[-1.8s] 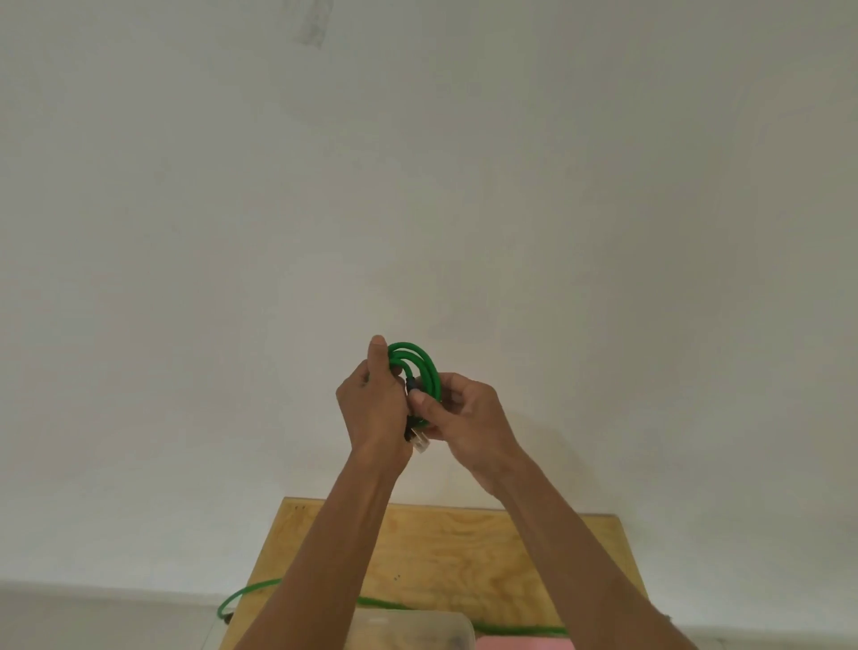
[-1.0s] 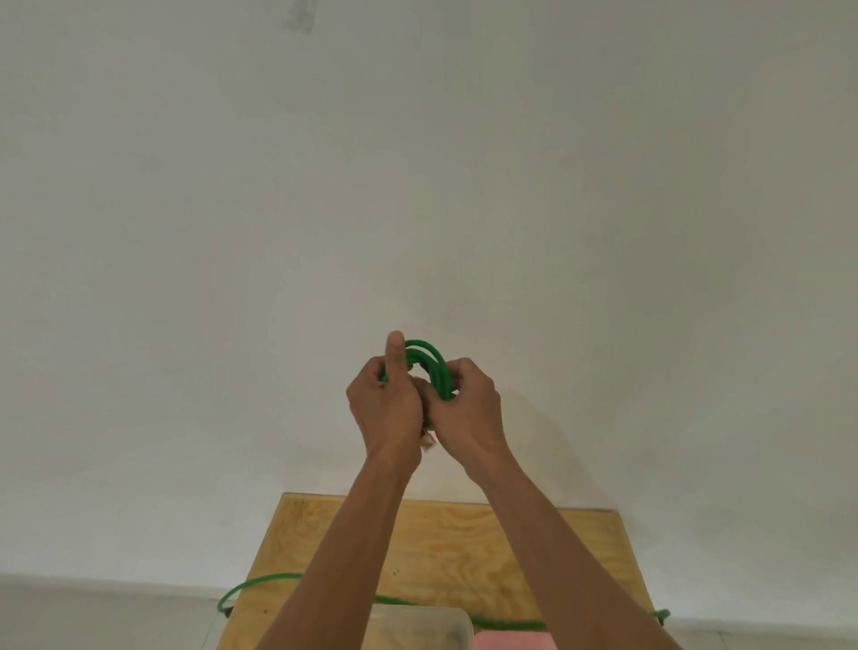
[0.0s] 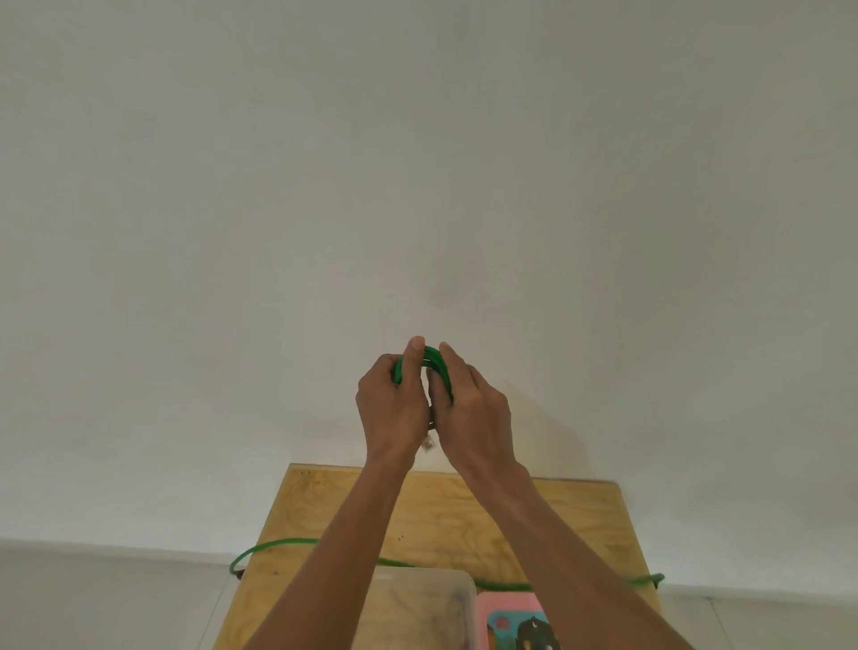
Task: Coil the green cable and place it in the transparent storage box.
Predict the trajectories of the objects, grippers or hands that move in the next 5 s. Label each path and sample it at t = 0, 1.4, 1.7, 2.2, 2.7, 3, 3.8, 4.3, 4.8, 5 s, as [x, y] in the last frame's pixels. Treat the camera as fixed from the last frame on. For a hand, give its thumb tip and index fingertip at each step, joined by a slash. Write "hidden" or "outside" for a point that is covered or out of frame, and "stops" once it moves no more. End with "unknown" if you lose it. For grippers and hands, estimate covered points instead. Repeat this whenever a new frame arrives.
green cable: [430, 371] [371, 527] [380, 534] [363, 521] [358, 511] [358, 524] [375, 620] stops
left hand: [414, 334]/[423, 371] [344, 483]/[363, 513] [362, 483]/[370, 521] [364, 466]/[348, 500] [350, 454]/[341, 495] [335, 484]/[342, 523] [312, 594]/[307, 565] [316, 602]/[307, 567] [331, 571]/[322, 538] [371, 543]/[370, 523]
right hand: [434, 367]/[444, 344] [378, 506]/[389, 484] [384, 517]/[393, 499] [395, 519]/[386, 504] [357, 516]/[369, 520] [368, 524]/[375, 509] [391, 614]/[394, 614] [385, 613]/[394, 614] [395, 580]/[408, 570] [441, 545]/[443, 538]

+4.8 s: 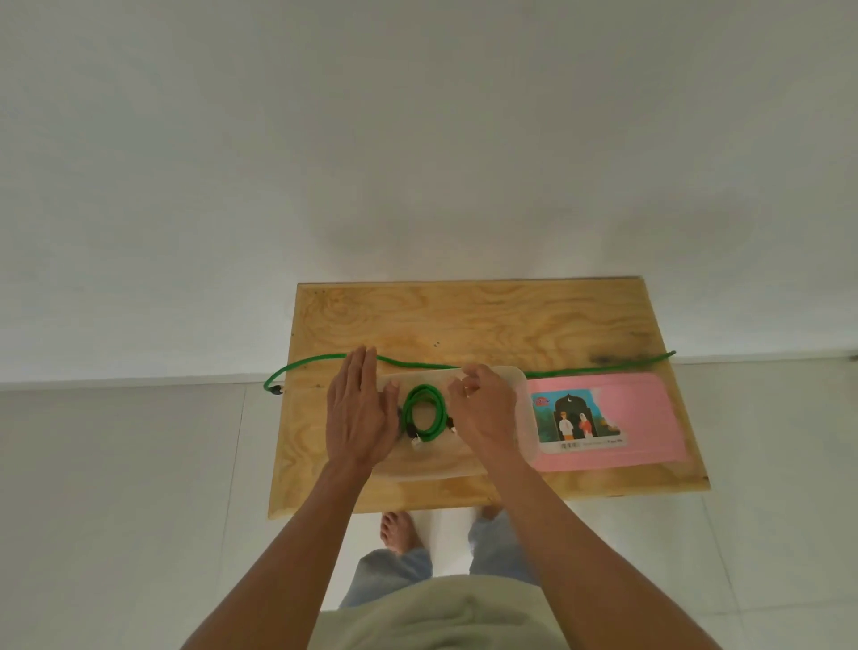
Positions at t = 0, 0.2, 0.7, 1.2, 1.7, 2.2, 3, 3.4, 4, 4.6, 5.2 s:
green cable: [449, 367] [449, 367] [488, 374] [488, 344] [456, 196] [475, 33] outside outside outside [460, 40] [497, 41]
left hand: [391, 377]/[369, 349] [426, 349]/[418, 331] [448, 364]/[448, 354] [445, 326]/[447, 326] [394, 189]/[394, 198] [425, 23]/[449, 49] [536, 86]/[552, 144] [573, 155]/[581, 192] [575, 159]/[595, 202] outside outside/[517, 33]
right hand: [456, 378]/[463, 369] [502, 344]/[502, 337] [548, 358]/[540, 360] [542, 351]/[530, 347] [514, 213]/[511, 210] [444, 246]/[509, 156] [572, 97]/[574, 77] outside [556, 118]/[549, 91] [467, 139]/[461, 181] [550, 41]/[529, 10]

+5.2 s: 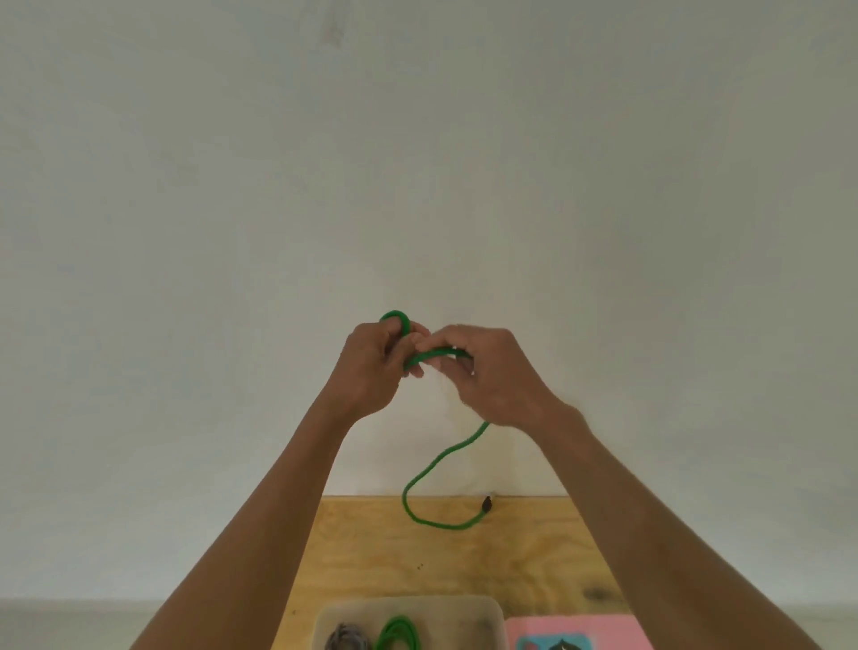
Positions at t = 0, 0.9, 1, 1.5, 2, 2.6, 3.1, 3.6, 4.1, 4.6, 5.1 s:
green cable: [413, 351] [455, 308] [447, 296] [444, 310] [482, 333] [458, 283] [467, 341] [482, 342] [455, 311] [434, 314] [460, 361]
left hand: [413, 334]/[423, 348] [473, 293]/[487, 285] [461, 282]/[475, 273] [459, 294]/[459, 331] [488, 278]/[514, 337] [466, 231]/[494, 251] [477, 296]/[491, 348] [505, 308]/[521, 340] [476, 284]/[482, 299] [458, 292]/[461, 307] [441, 295]/[497, 352]
right hand: [433, 357]/[418, 345] [455, 356]/[445, 369] [453, 355]/[443, 367] [467, 330]/[462, 325] [484, 260]/[498, 251] [460, 350]/[445, 358] [474, 326]/[488, 307] [480, 304]/[472, 305] [459, 370]/[445, 377] [478, 358]/[461, 355] [461, 344]/[476, 327]

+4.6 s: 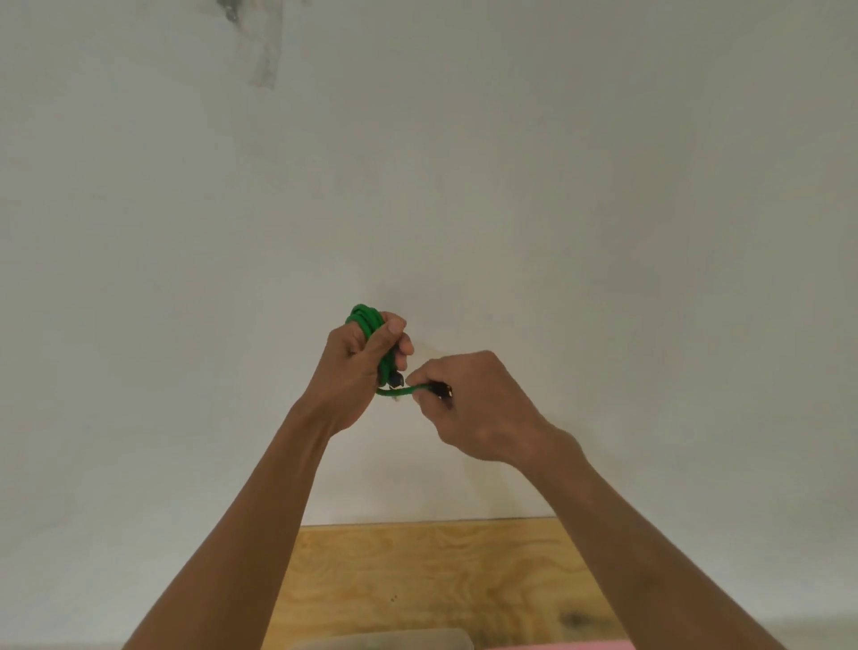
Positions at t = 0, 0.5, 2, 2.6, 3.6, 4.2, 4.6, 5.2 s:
green cable: [377, 344] [398, 392] [413, 394] [410, 403] [402, 396] [412, 401] [406, 404] [399, 436]
left hand: [401, 321]/[406, 336] [381, 326]/[436, 382] [407, 363]/[423, 382] [407, 384]/[417, 390] [403, 377]/[407, 375] [408, 383]/[422, 378] [402, 387]/[415, 385] [406, 415]/[407, 411]
right hand: [421, 387]/[406, 384] [399, 375]/[414, 357] [415, 391]/[416, 372] [417, 401]/[414, 380] [404, 386]/[408, 369] [418, 395]/[416, 369] [425, 398]/[411, 367] [427, 430]/[411, 403]

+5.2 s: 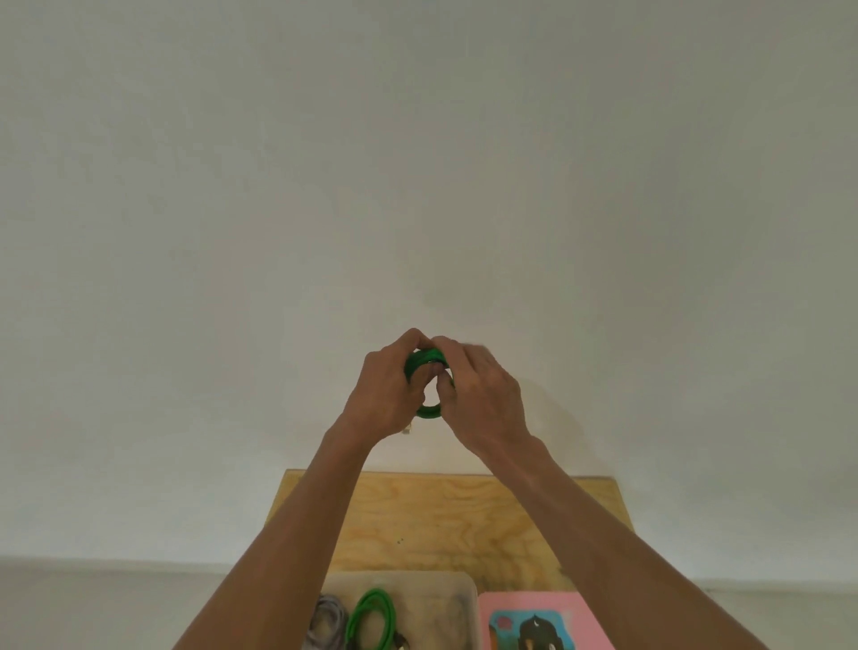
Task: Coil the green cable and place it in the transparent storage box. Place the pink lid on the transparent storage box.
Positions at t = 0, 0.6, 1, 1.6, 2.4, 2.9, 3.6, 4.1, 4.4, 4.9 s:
green cable: [426, 379] [407, 408] [383, 458] [401, 559] [428, 609] [425, 602] [474, 606] stops
pink lid with picture: [542, 623] [542, 623] [542, 623] [542, 623] [542, 623] [542, 623] [542, 623] [752, 623] [736, 600] [826, 615]
left hand: [433, 359]/[434, 355] [413, 393]/[421, 381] [389, 444]/[388, 427] [394, 524]/[400, 510] [341, 607]/[331, 562] [339, 601]/[332, 556] [467, 552]/[448, 523] [561, 644]/[523, 607] [574, 635]/[517, 579] [609, 625]/[536, 566]
right hand: [453, 376]/[439, 347] [439, 398]/[430, 384] [412, 436]/[395, 419] [421, 546]/[417, 533] [455, 606]/[459, 597] [438, 614]/[453, 580] [569, 573]/[578, 552] [631, 639]/[646, 597] [624, 623]/[646, 584] [647, 617]/[684, 585]

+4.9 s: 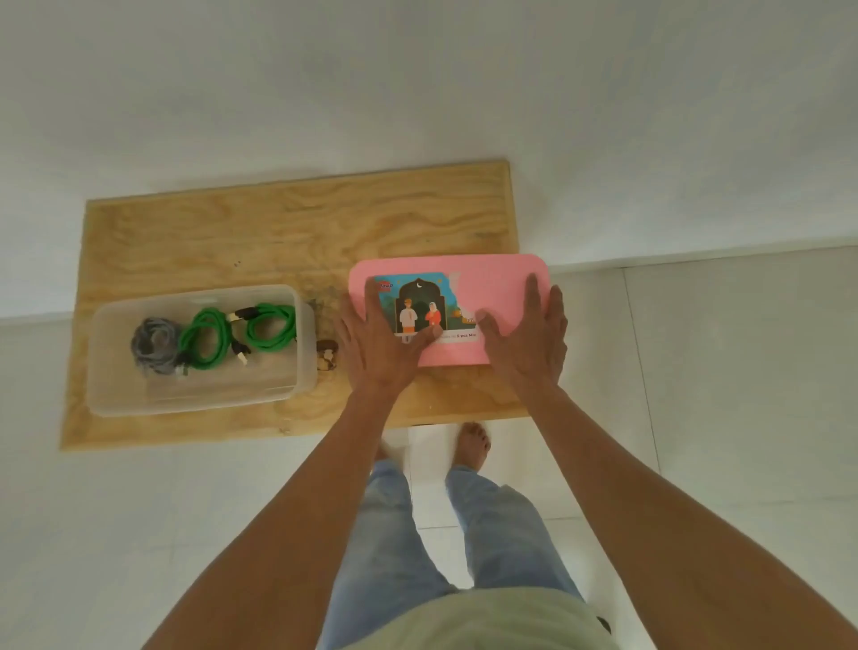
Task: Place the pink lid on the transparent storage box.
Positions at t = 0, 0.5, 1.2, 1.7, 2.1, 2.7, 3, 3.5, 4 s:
pink lid with picture: [449, 310] [296, 283] [157, 354] [165, 358] [166, 355] [176, 351] [169, 355] [170, 293] [189, 203]
left hand: [441, 322]/[370, 278] [295, 297]/[185, 237] [163, 375]/[92, 318] [170, 385]/[99, 327] [152, 369]/[102, 314] [164, 361]/[109, 316] [158, 365]/[114, 322] [156, 301]/[123, 273] [175, 213]/[141, 195]
right hand: [486, 310]/[538, 275] [350, 272]/[422, 222] [215, 352]/[270, 305] [223, 358]/[274, 311] [215, 353]/[254, 304] [224, 351]/[260, 307] [216, 355]/[256, 307] [215, 294]/[263, 256] [230, 206]/[270, 169]

